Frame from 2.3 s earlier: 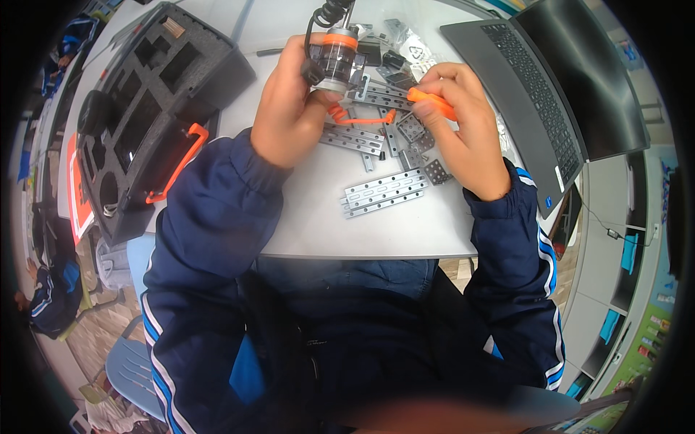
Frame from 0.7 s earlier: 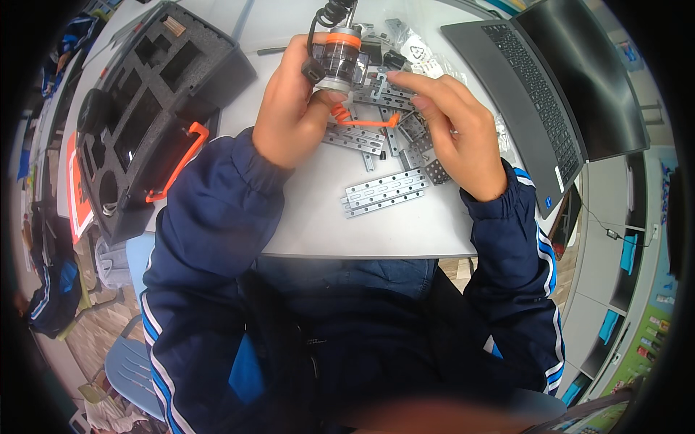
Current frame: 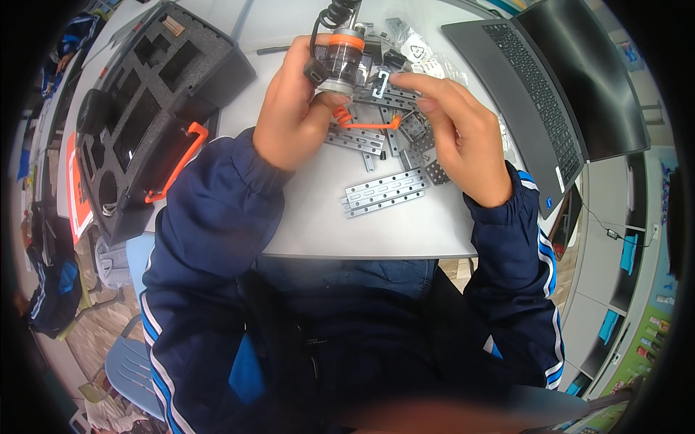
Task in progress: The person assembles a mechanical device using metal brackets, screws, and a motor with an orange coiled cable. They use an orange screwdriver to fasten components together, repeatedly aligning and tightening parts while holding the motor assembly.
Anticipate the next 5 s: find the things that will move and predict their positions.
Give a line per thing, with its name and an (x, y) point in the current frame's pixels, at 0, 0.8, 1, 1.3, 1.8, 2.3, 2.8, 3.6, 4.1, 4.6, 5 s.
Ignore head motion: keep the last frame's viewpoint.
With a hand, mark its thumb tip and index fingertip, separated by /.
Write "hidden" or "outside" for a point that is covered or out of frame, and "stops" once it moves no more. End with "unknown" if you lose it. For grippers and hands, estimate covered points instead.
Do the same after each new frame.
orange screwdriver: hidden hidden hidden hidden hidden hidden hidden (465, 117) (471, 106) (457, 116) (465, 102)
short perforated metal channel bracket: (380, 85) (375, 79) (375, 80) (373, 83) (373, 82) (379, 81) (389, 83) (401, 82) (406, 76) stops
left hand: (332, 92)/(343, 46) (334, 93)/(346, 49) (335, 96)/(346, 55) (333, 96)/(347, 54) (332, 98)/(348, 57) (332, 101)/(350, 57) (332, 101)/(349, 58) (339, 97)/(351, 56) (341, 96)/(350, 56) (343, 96)/(351, 55) (346, 100)/(353, 55)
right hand: (431, 106)/(399, 79) (433, 108)/(400, 76) (433, 108)/(399, 76) (431, 110)/(397, 80) (430, 111)/(395, 81) (426, 111)/(399, 82) (438, 105)/(413, 73) (443, 97)/(428, 72) (440, 87)/(431, 67) (440, 107)/(433, 94) (432, 89)/(435, 87)

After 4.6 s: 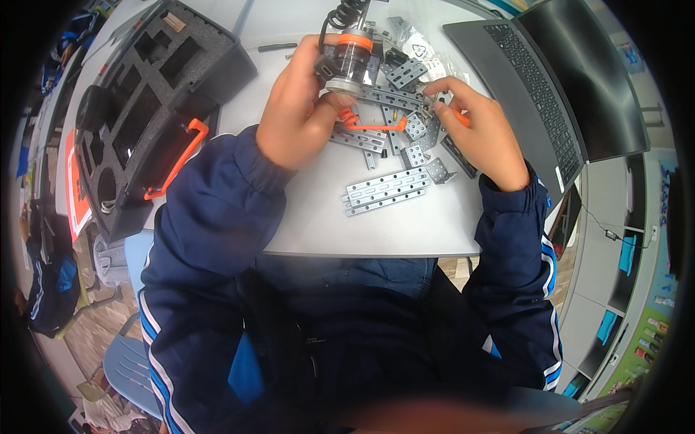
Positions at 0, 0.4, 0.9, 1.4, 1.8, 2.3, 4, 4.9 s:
motor assembly with orange coiled cables: (352, 58) (355, 59) (368, 63) (391, 66) (409, 78) (400, 72) (396, 74) (403, 75)
orange screwdriver: (458, 115) (467, 101) (512, 91) (516, 91) (508, 96) (500, 100) (500, 103) (505, 98)
left hand: (345, 93)/(353, 53) (347, 98)/(355, 53) (371, 115)/(375, 62) (361, 134)/(392, 73) (360, 137)/(403, 89) (360, 78)/(371, 61) (328, 40)/(369, 78) (369, 84)/(377, 90)
right hand: (442, 106)/(434, 93) (434, 88)/(436, 86) (487, 66)/(471, 54) (500, 59)/(472, 45) (491, 66)/(453, 66) (475, 71)/(448, 59) (450, 94)/(455, 56) (467, 83)/(458, 56)

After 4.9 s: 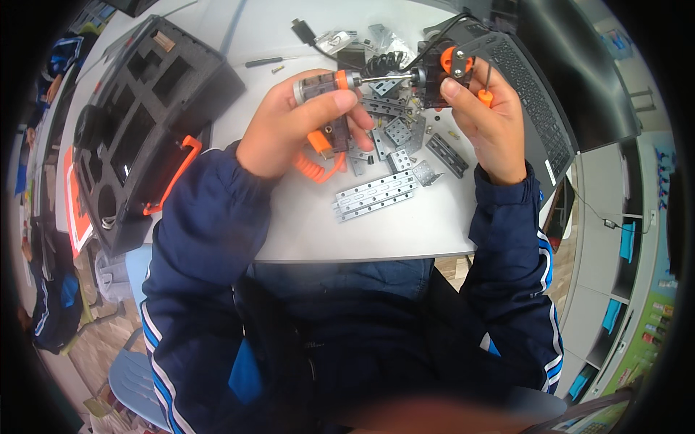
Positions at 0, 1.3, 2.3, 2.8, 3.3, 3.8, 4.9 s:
motor assembly with orange coiled cables: (382, 82) (392, 77) (342, 82) (324, 56) (278, 38) (281, 42) (336, 72)
orange screwdriver: (484, 97) (488, 107) (476, 100) (468, 96) (421, 49) (440, 35) (420, 58)
left hand: (349, 93)/(359, 98) (345, 99)/(344, 69) (286, 44)/(391, 78) (316, 69)/(359, 50) (276, 48)/(326, 34) (298, 61)/(311, 29) (342, 111)/(345, 52)
right hand: (446, 85)/(436, 58) (441, 91)/(449, 51) (392, 76)/(352, 48) (407, 60)/(396, 40) (414, 56)/(399, 29) (449, 39)/(444, 23) (404, 73)/(414, 29)

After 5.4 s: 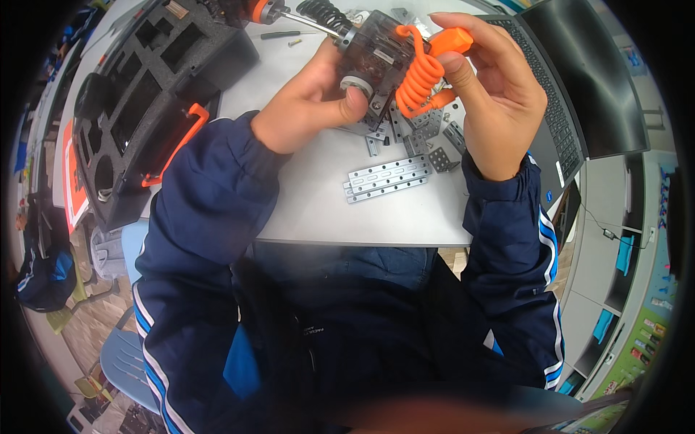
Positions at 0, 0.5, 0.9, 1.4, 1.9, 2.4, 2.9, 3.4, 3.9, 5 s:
orange screwdriver: (447, 43) (454, 48) (450, 39) (453, 47) (455, 44) (462, 48) (458, 47) stops
right hand: (440, 54)/(447, 20) (445, 58)/(454, 25) (439, 55)/(446, 11) (456, 51)/(469, 25) (453, 53)/(460, 25) (448, 52)/(459, 28) (454, 41)/(465, 18) (452, 50)/(459, 24) (450, 50)/(453, 29) (439, 60)/(450, 27)

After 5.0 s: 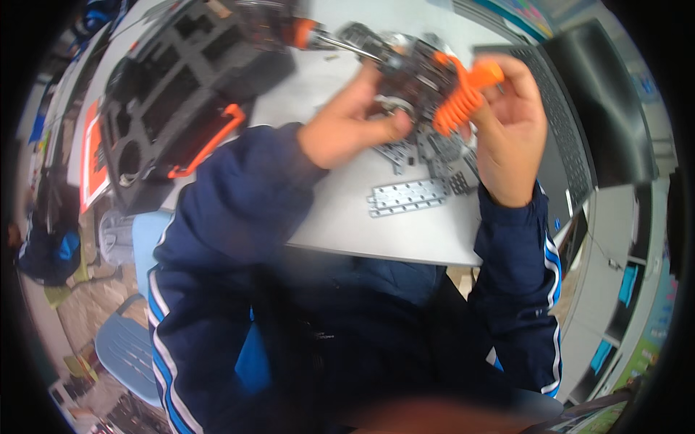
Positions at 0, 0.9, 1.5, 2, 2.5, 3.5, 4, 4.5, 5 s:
motor assembly with orange coiled cables: (400, 72) (399, 66) (397, 65) (400, 71) (404, 73) (405, 78) (402, 83) (398, 85) (380, 71)
orange screwdriver: (484, 75) (488, 83) (490, 83) (487, 82) (488, 84) (490, 90) (488, 95) (489, 93) (507, 76)
left hand: (417, 123)/(410, 49) (429, 131)/(425, 58) (429, 133)/(426, 57) (429, 136)/(427, 62) (430, 139)/(428, 65) (429, 144)/(428, 70) (429, 147)/(427, 77) (427, 151)/(425, 78) (412, 128)/(407, 57)
right hand: (467, 91)/(478, 59) (476, 86)/(472, 65) (469, 93)/(469, 74) (473, 92)/(474, 74) (476, 90)/(474, 75) (485, 93)/(476, 76) (482, 98)/(471, 72) (485, 96)/(477, 73) (533, 75)/(511, 56)

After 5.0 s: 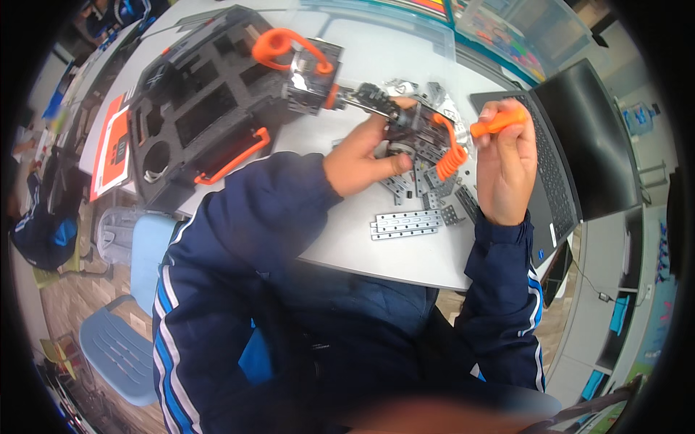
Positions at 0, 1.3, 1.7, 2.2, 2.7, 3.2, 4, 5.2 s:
motor assembly with orange coiled cables: (391, 115) (390, 102) stops
orange screwdriver: (494, 123) (459, 135) (448, 144) (474, 142) (474, 142) (472, 143) stops
left hand: (414, 166)/(414, 104) (411, 140)/(397, 87) stops
right hand: (515, 121)/(498, 106) (447, 137)/(446, 129) (437, 149)/(446, 142) (460, 144)/(472, 141) (462, 145)/(471, 142) (467, 149)/(465, 142) (465, 152)/(467, 145) (462, 149)/(466, 139)

